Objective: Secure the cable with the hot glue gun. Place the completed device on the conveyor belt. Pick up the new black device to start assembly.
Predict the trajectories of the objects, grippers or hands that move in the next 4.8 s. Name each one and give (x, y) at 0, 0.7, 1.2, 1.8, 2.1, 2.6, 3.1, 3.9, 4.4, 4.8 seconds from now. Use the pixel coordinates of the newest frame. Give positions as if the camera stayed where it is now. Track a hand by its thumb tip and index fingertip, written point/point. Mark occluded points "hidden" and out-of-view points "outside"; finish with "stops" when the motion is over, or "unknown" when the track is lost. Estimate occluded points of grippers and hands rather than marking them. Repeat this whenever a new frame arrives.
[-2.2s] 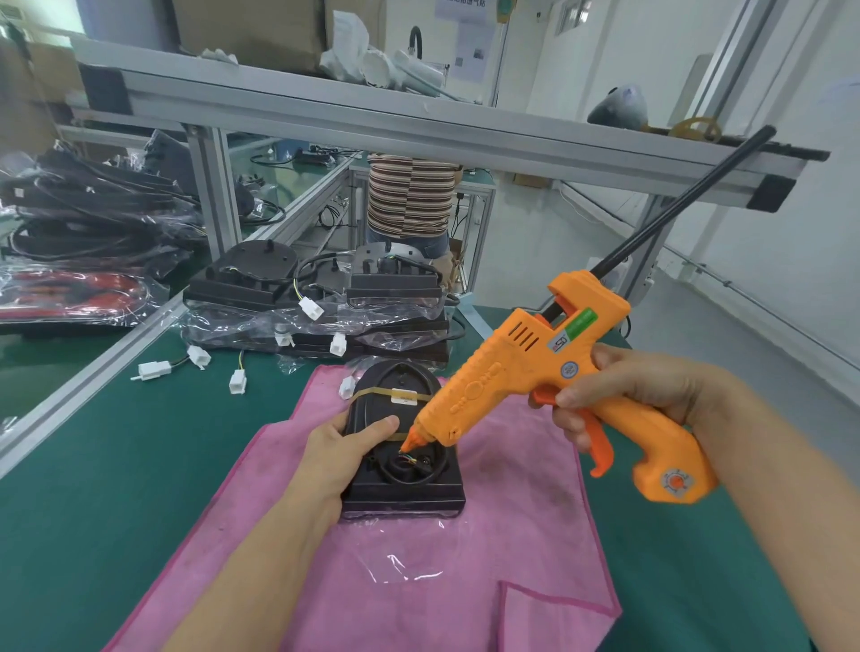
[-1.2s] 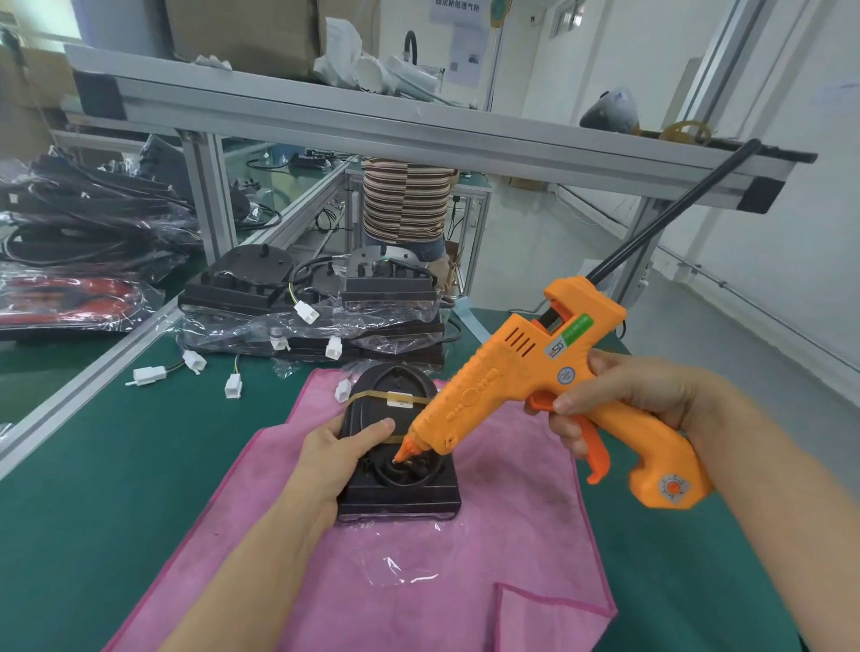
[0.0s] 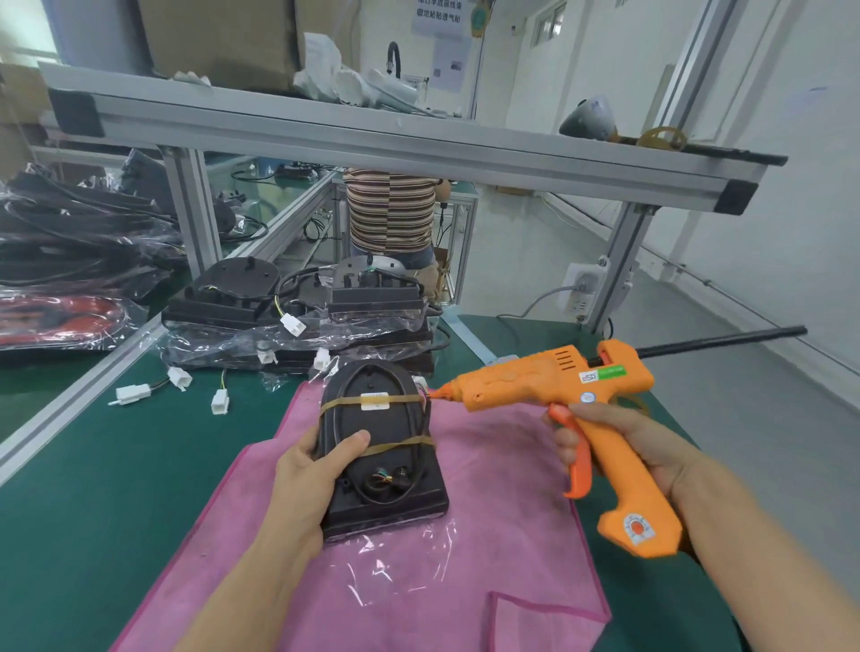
orange hot glue gun: (578, 393) (557, 438) (511, 446) (511, 446) hidden hidden hidden hidden hidden hidden
left hand: (369, 440)/(363, 426) (373, 437)/(365, 408) (243, 396)/(171, 372) outside outside outside (67, 330)/(47, 303) (214, 276)/(204, 291) (120, 279)/(119, 293) (213, 401)/(208, 401)
right hand: (562, 416)/(547, 427) (539, 443)/(559, 486) (278, 403)/(303, 347) (22, 346)/(5, 356) (14, 342)/outside (5, 360)/(13, 387) (67, 316)/(83, 326) (256, 336)/(249, 286) (223, 283)/(214, 303) (307, 308)/(308, 294)

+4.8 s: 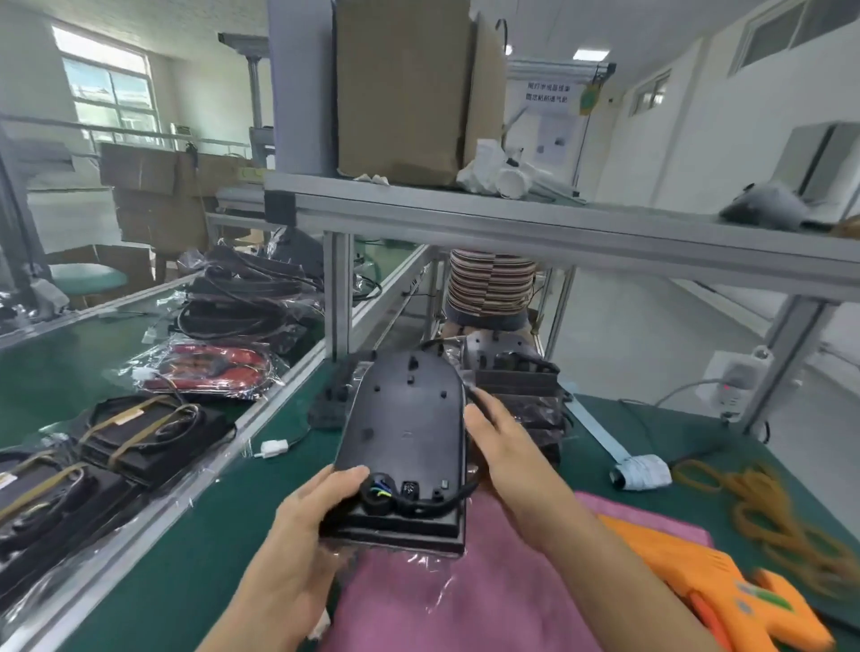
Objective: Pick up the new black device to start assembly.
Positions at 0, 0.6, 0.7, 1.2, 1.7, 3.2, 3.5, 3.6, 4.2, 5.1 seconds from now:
left hand: (384, 499)/(374, 495) outside/(557, 598) outside/(558, 606) outside/(548, 576) outside (393, 533)/(439, 554) (316, 619)/(348, 629) (359, 621)/(373, 625) (679, 593)/(682, 559) (484, 565)/(497, 537)
right hand: (462, 398)/(457, 380) (638, 586)/(630, 613) (650, 596)/(643, 617) (617, 542)/(618, 546) outside/(620, 613) (532, 636)/(555, 539) (537, 614)/(566, 528) (539, 613)/(564, 531) (594, 642)/(574, 575) (618, 572)/(586, 647)

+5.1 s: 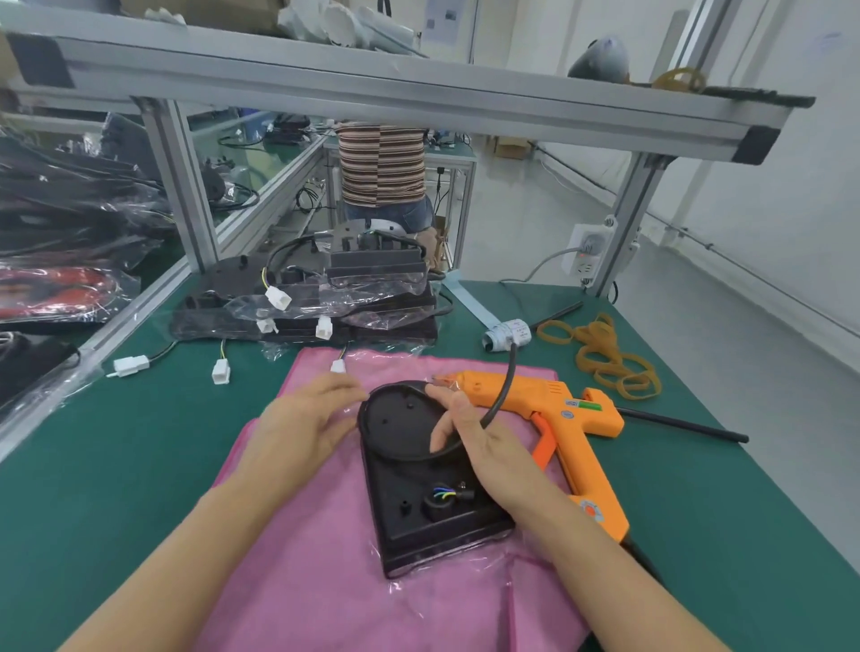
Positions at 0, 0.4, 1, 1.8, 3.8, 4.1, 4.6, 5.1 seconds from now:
left hand: (353, 422)/(363, 397) (364, 451)/(373, 440) (385, 450)/(408, 425) (381, 490)/(388, 497) unknown
right hand: (451, 395)/(431, 458) (416, 430)/(407, 419) (409, 507)/(407, 438) (467, 501)/(443, 455) (458, 276)/(456, 278) (446, 273)/(445, 284) (489, 315)/(488, 280) (533, 351)/(527, 332)

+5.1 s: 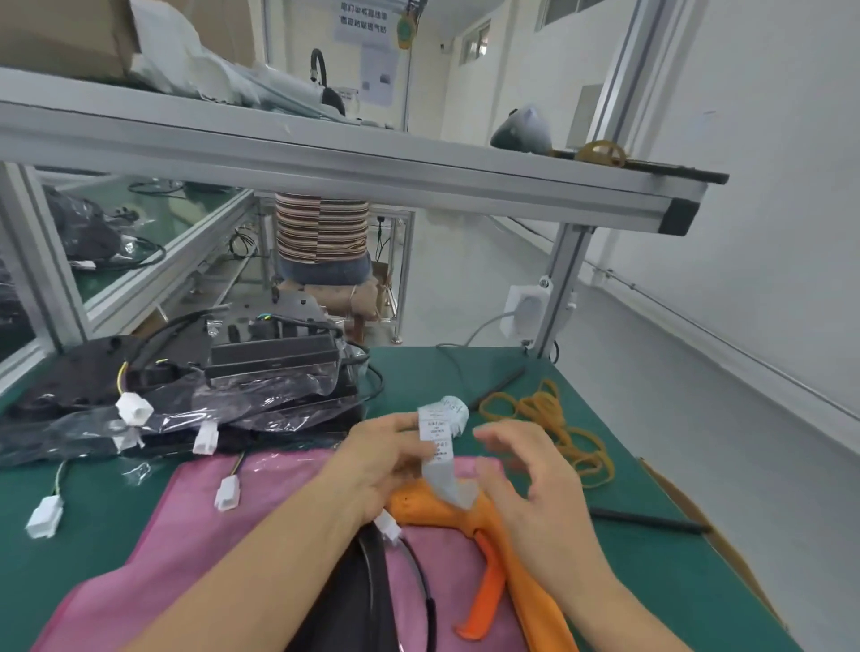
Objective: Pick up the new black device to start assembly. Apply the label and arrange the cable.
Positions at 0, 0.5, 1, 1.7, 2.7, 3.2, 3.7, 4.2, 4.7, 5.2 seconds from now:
left hand: (435, 458)/(443, 427) (441, 458)/(450, 433) (444, 456)/(441, 456) (264, 530)/(282, 498) (308, 563)/(312, 505) (312, 473)/(320, 428) (356, 470)/(371, 465) (290, 521)/(274, 565) (311, 527)/(304, 490) (300, 545)/(305, 461)
right hand: (470, 464)/(461, 443) (454, 443)/(454, 430) (480, 422)/(478, 428) (310, 543)/(330, 566) (493, 409)/(492, 400) (435, 381)/(440, 412) (388, 491)/(335, 543) (344, 554)/(371, 563) (347, 559)/(381, 569) (329, 519)/(367, 482)

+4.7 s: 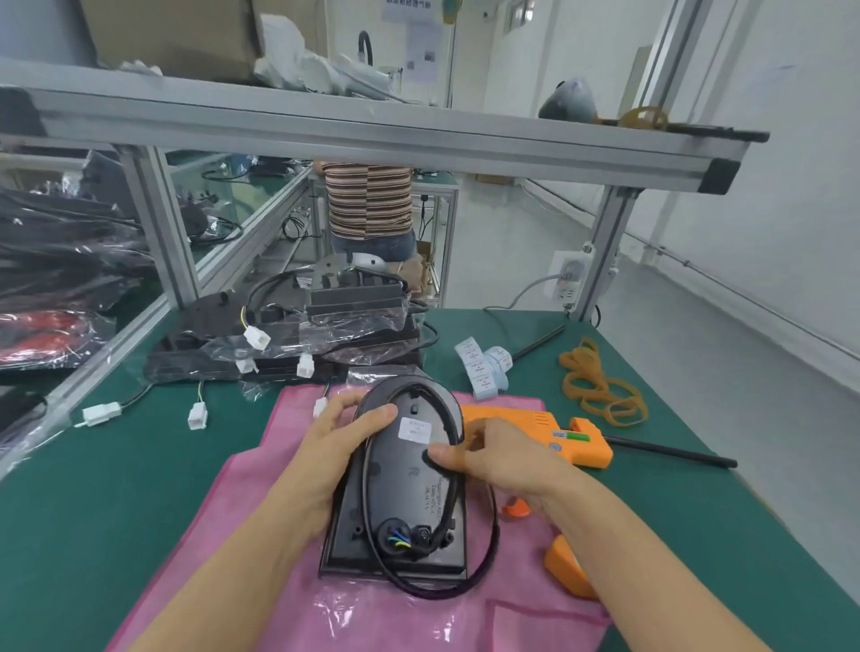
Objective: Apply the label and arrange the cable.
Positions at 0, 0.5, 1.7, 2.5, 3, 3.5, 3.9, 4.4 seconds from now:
left hand: (398, 414)/(387, 396) (392, 423)/(391, 370) (326, 365)/(314, 340) (409, 471)/(405, 424) (395, 452)/(394, 435) (425, 463)/(428, 450) (376, 441)/(382, 433) (371, 480)/(370, 423)
right hand: (421, 446)/(447, 456) (410, 410)/(433, 398) (419, 436)/(408, 379) (416, 434)/(424, 375) (404, 439)/(434, 394) (461, 429)/(454, 405) (417, 587)/(427, 579) (439, 498)/(430, 472)

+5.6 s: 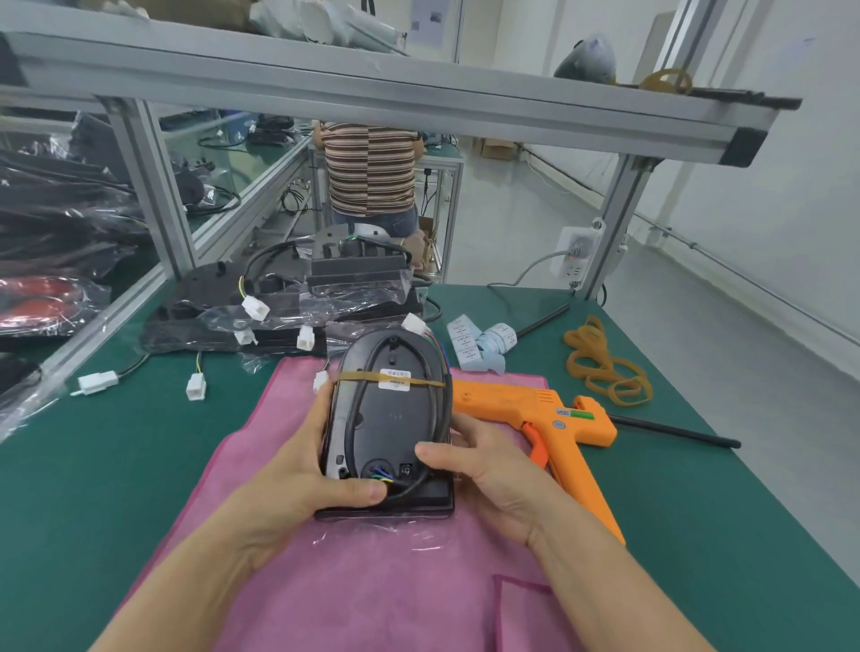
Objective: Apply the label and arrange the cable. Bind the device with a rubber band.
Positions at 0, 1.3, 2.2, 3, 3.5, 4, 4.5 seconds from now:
left hand: (389, 502)/(377, 380) (379, 514)/(388, 422) (374, 490)/(410, 443) (364, 461)/(387, 428) (390, 474)/(387, 411) (378, 518)/(373, 402) (373, 545)/(380, 432)
right hand: (411, 453)/(406, 415) (605, 388)/(618, 392) (448, 425)/(442, 435) (414, 501)/(426, 502) (475, 393)/(446, 409) (446, 414)/(422, 434) (423, 439)/(397, 480)

